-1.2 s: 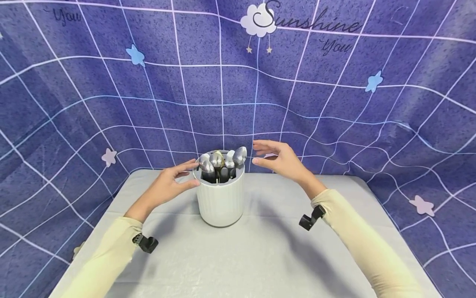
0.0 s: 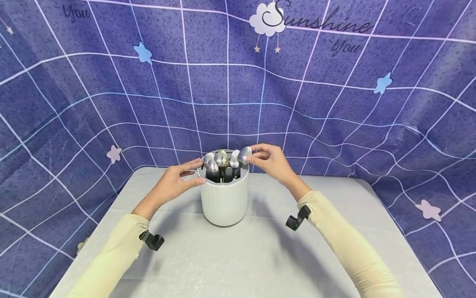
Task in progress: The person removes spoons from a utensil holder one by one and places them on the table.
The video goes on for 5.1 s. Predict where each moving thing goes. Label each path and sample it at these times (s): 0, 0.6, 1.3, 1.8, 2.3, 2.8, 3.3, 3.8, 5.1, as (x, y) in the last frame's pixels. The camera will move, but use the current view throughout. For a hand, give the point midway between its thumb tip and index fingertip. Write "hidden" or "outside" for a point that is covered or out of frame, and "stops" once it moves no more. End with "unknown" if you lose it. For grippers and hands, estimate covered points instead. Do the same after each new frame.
white-handled spoon: (243, 160) (243, 158) (241, 154) (240, 149) (250, 137) (266, 148) (269, 172) (263, 195) (256, 213)
right hand: (242, 155) (242, 152) (240, 139) (242, 127) (256, 111) (270, 120) (270, 145) (263, 168) (255, 191)

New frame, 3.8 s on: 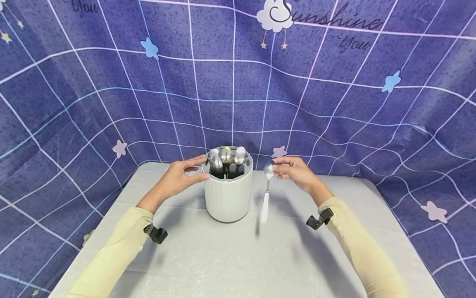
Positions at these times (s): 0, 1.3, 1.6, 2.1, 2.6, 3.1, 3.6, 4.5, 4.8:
white-handled spoon: (267, 192) (259, 210) (259, 212) (258, 212) stops
right hand: (267, 166) (259, 188) (259, 190) (257, 191) (256, 194) (259, 194) (266, 191) (260, 158) (251, 151)

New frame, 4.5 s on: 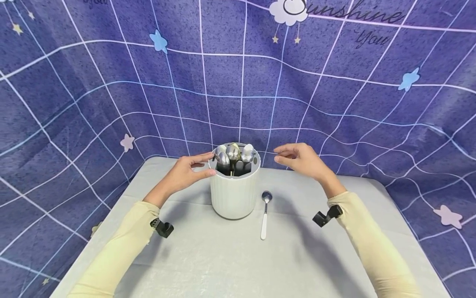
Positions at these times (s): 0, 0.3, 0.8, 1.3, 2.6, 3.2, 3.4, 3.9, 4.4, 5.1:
small silver spoon: (248, 155) (248, 155) (248, 155) (248, 155) (243, 158) (245, 152) (247, 148) (253, 139) (271, 144) (280, 173)
right hand: (268, 156) (259, 149) (249, 148) (245, 151) (241, 155) (244, 143) (246, 136) (254, 120) (272, 122) (280, 150)

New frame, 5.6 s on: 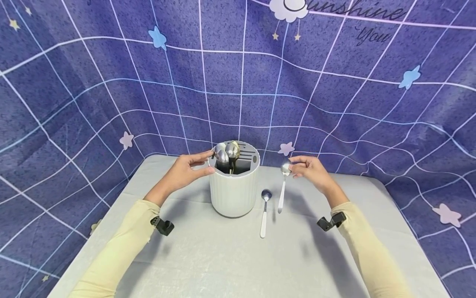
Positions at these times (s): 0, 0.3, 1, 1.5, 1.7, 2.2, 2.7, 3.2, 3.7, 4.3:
small silver spoon: (283, 186) (283, 193) (280, 206) (278, 208) (279, 208) (279, 210) (278, 212) stops
right hand: (284, 165) (282, 173) (278, 185) (278, 187) (278, 188) (277, 191) (276, 192) (279, 194) (284, 193) (280, 169)

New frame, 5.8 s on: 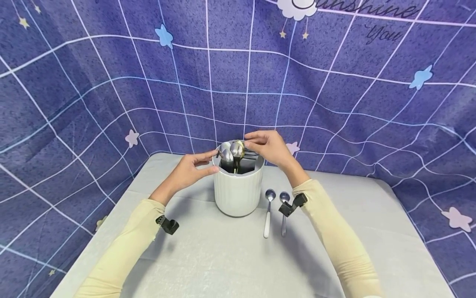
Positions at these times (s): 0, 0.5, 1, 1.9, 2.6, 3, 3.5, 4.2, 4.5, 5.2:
ornate gold spoon: (241, 148) (241, 148) (241, 148) (244, 152) (248, 152) (249, 149) (251, 145) (257, 134) (267, 132) (293, 154)
right hand: (239, 141) (237, 144) (235, 147) (239, 147) (247, 143) (249, 137) (251, 126) (258, 110) (269, 109) (294, 132)

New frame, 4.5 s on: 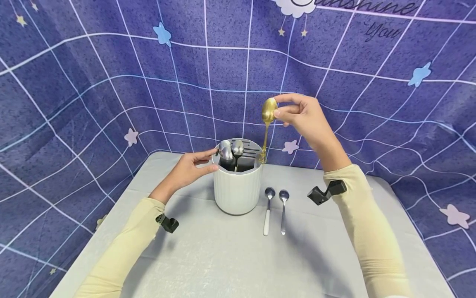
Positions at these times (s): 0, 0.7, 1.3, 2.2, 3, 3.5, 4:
ornate gold spoon: (266, 131) (292, 152) (298, 180) (300, 205) (299, 210) stops
right hand: (268, 107) (293, 130) (298, 159) (299, 185) (297, 192) stops

